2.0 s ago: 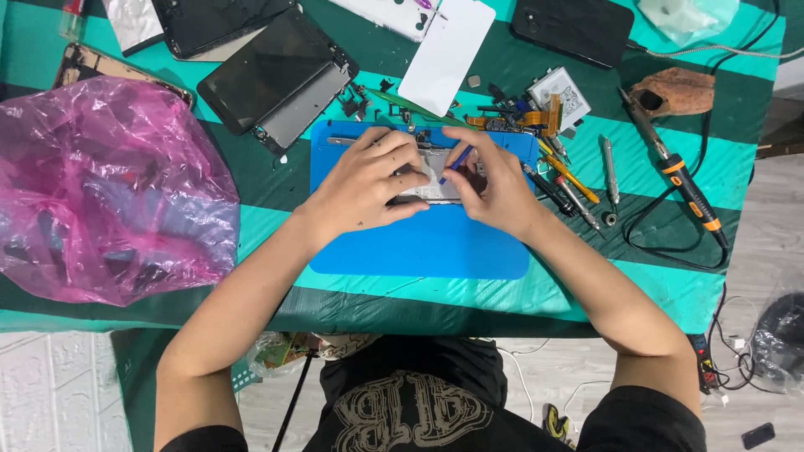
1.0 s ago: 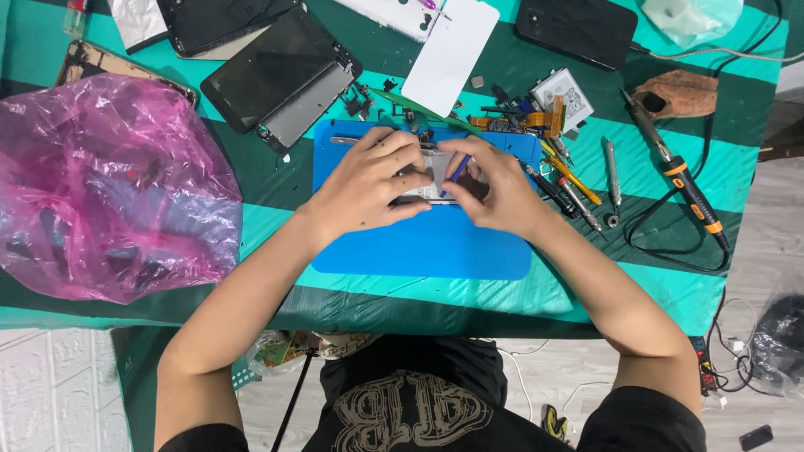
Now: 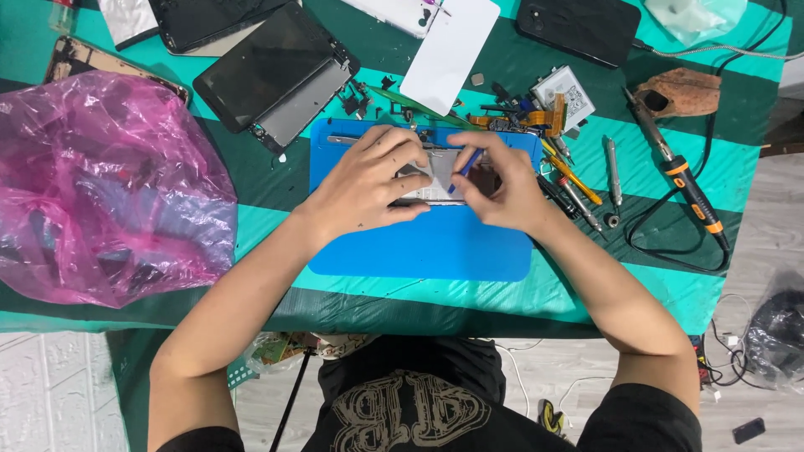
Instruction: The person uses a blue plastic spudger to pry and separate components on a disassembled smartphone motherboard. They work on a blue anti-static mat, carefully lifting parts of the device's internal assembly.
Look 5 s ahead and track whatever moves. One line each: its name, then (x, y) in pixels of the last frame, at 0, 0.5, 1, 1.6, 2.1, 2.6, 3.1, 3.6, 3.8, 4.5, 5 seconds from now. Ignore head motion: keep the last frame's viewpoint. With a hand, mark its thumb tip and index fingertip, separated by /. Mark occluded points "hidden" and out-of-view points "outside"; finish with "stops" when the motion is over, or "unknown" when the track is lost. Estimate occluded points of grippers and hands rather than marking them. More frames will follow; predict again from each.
blue plastic spudger: (466, 168) (458, 194) (452, 196) (456, 195) (459, 193) (467, 185) (474, 178) (475, 174) (475, 173) (482, 163) (475, 165)
left hand: (433, 199)/(420, 185) (433, 197)/(424, 195) (432, 197)/(423, 197) (436, 198)/(427, 198) (438, 199)/(423, 196) (433, 196)/(429, 197) (433, 198)/(423, 201) (423, 185)/(425, 191) (420, 180)/(428, 194) (425, 183)/(421, 190) (401, 155)/(403, 161)
right hand: (453, 177)/(448, 142) (463, 197)/(459, 197) (461, 199)/(454, 206) (452, 198)/(450, 206) (447, 191)/(441, 195) (454, 180)/(447, 183) (464, 169)/(455, 171) (465, 165)/(455, 170) (465, 166)/(456, 169) (476, 154)/(464, 155) (472, 156)/(458, 157)

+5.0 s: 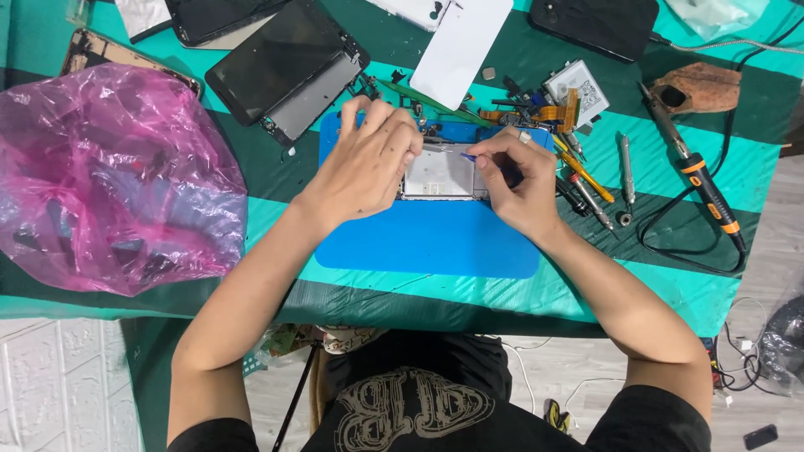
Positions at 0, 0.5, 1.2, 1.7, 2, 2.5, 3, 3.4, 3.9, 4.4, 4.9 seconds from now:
blue plastic spudger: (485, 161) (478, 178) (482, 194) (494, 179) (493, 180) (493, 182) (491, 181) (489, 181) (488, 185) (482, 181) (474, 179)
metal tweezers: (398, 137) (398, 137) (398, 137) (398, 137) (398, 137) (398, 137) (443, 139) (467, 144) (463, 160) (439, 155) (429, 157)
left hand: (410, 150)/(411, 156) (389, 130)/(391, 140) (380, 123)/(380, 137) (388, 117)/(375, 123) (375, 109)/(373, 116) (363, 104)/(383, 94) (413, 144)/(400, 137) (419, 146)/(405, 147) (416, 161)/(429, 152) (422, 174)/(420, 155) (423, 177)/(418, 158)
right hand: (482, 152)/(468, 153) (463, 165)/(457, 169) (464, 184)/(480, 196) (479, 168)/(486, 166) (476, 168)/(481, 165) (474, 169)/(480, 165) (474, 168)/(474, 162) (476, 166)/(475, 159) (469, 182)/(470, 183) (469, 179)/(468, 183) (466, 178)/(462, 181)

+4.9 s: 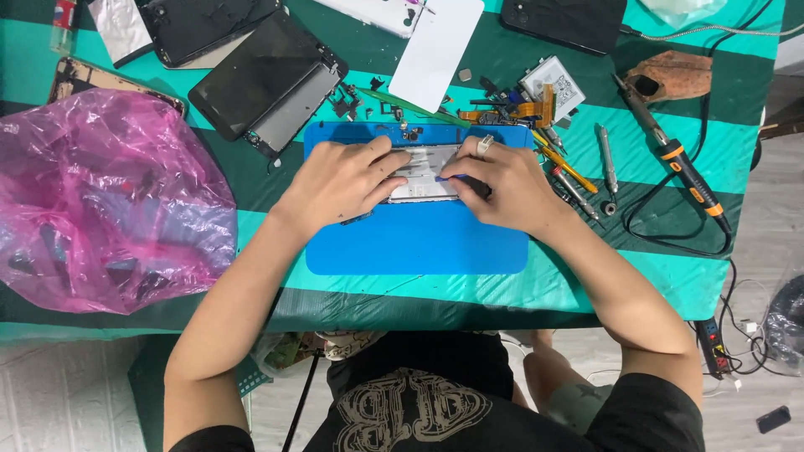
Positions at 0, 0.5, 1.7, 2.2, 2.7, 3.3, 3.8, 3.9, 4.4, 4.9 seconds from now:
blue plastic spudger: (457, 178) (465, 172) (465, 168) (464, 168) (464, 168) (467, 169) (472, 165) (473, 156) hidden hidden
metal tweezers: (400, 158) (398, 170) (402, 164) (386, 148) (380, 145) (385, 131) (395, 140) (395, 136) (389, 143) (374, 132)
left hand: (406, 179)/(401, 161) (407, 181)/(400, 174) (403, 168)/(397, 171) (389, 147)/(386, 147) (383, 146)/(378, 138) (382, 142)/(384, 122) (389, 143)/(380, 133) (384, 140)/(373, 129) (388, 147)/(375, 136) (373, 131)/(363, 125)
right hand: (449, 177)/(446, 181) (454, 176)/(447, 178) (458, 170)/(450, 171) (458, 171)/(449, 173) (457, 172)/(449, 173) (454, 169)/(448, 167) (453, 160)/(450, 141) (460, 157)/(453, 130) (435, 158)/(418, 134) (437, 154)/(429, 125)

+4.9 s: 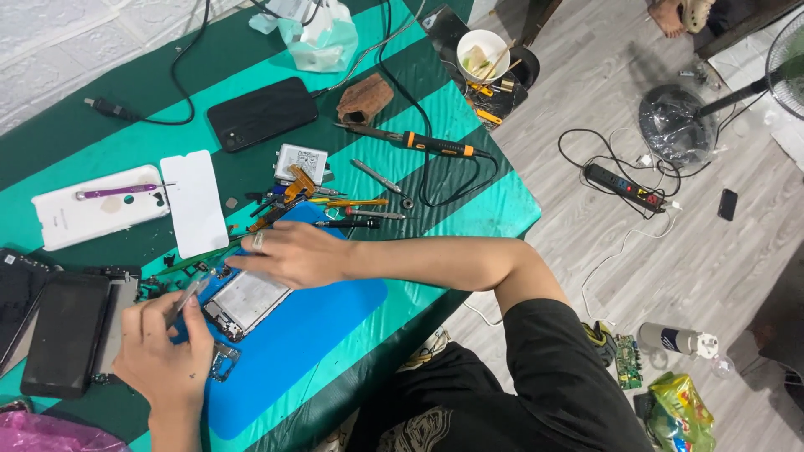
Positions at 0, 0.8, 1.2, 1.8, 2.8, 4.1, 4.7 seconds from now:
blue plastic spudger: hidden (264, 246) (250, 237) (259, 240) (261, 251) (261, 254) (260, 264)
metal tweezers: (183, 300) (189, 300) (194, 281) (201, 282) (194, 289) (199, 280) (197, 280)
left hand: (187, 297)/(180, 299) (196, 296)/(186, 293) (196, 285)/(194, 271) (206, 279)/(195, 262) (205, 295)/(203, 284) (191, 292)/(196, 278) (189, 294)/(196, 276)
right hand: (255, 271)/(228, 258) (243, 276)/(246, 251) (256, 242)/(228, 228) (252, 260)/(240, 251) (254, 262)/(244, 259) (254, 270)/(240, 244) (252, 274)/(238, 256)

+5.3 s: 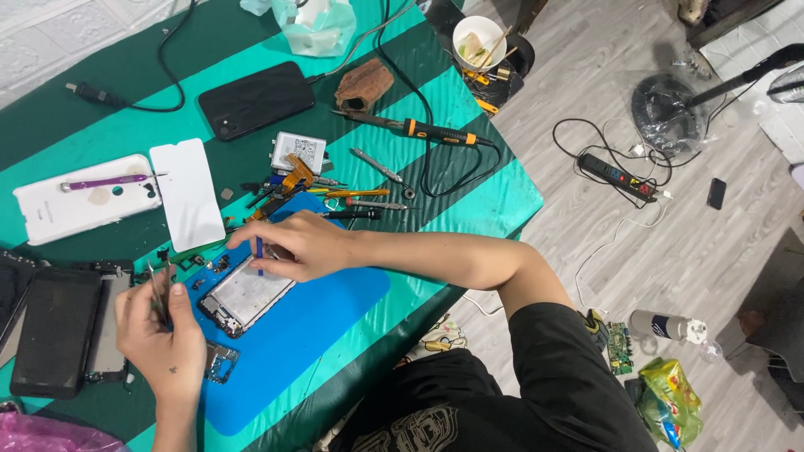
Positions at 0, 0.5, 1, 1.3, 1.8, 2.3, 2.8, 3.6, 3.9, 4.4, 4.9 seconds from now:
blue plastic spudger: (259, 255) (258, 255) (258, 252) (258, 253) (263, 253) (257, 253) (260, 258) (245, 264) (237, 244) (251, 250) (265, 256)
metal tweezers: (161, 294) (114, 314) (111, 315) (146, 316) (164, 301) (183, 282) (181, 281) (199, 279) (198, 286) (217, 274) (222, 276)
left hand: (176, 287)/(170, 272) (188, 281)/(135, 292) (200, 286)/(139, 310) (153, 296)/(147, 302) (175, 309)/(174, 295) (184, 295)/(169, 280) (184, 283)/(176, 269) (200, 283)/(193, 272) (203, 280)/(194, 271) (214, 285)/(212, 264) (213, 288)/(219, 266)
right hand: (251, 269)/(232, 246) (251, 268)/(230, 246) (249, 268)/(230, 245) (255, 266)/(230, 246) (260, 259)/(243, 242) (252, 261)/(229, 241) (251, 270)/(233, 251) (249, 273)/(245, 264) (250, 253)/(234, 243) (253, 271)/(237, 258) (244, 261)/(237, 258)

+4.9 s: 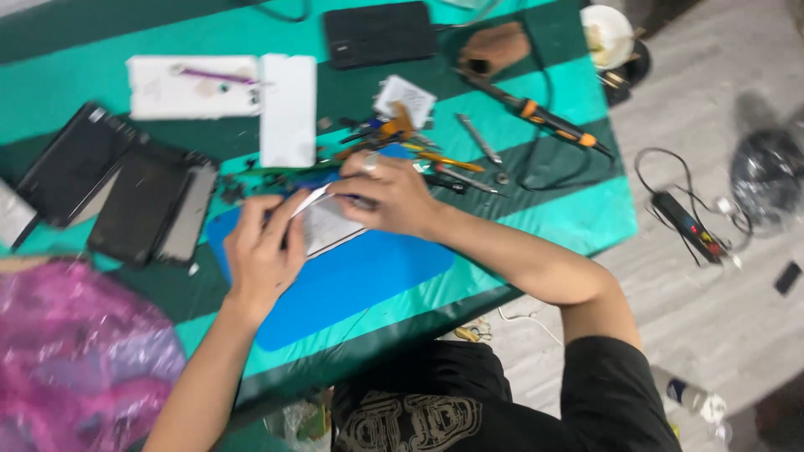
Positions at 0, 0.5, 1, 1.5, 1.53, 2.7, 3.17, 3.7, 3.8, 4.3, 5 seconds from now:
blue plastic spudger: (352, 198) (340, 201) (347, 196) (339, 187) (338, 186) (332, 192) (341, 194) (354, 197) (349, 198) (344, 198) (340, 199)
left hand: (295, 213)/(305, 194) (288, 213)/(305, 197) (290, 214)/(303, 200) (289, 212)/(303, 198) (288, 212)/(302, 197) (283, 210)/(300, 209) (287, 213)/(306, 215) (291, 215)/(308, 222) (284, 213)/(304, 217) stops
right hand: (331, 196)/(325, 192) (333, 204)/(327, 201) (339, 199)/(337, 193) (341, 191)/(336, 169) (340, 193)/(335, 171) (337, 182)/(326, 185) (336, 185)/(331, 192) (340, 187)/(344, 194) (345, 185)/(341, 194) (343, 187)/(334, 196) (336, 186)/(328, 196)

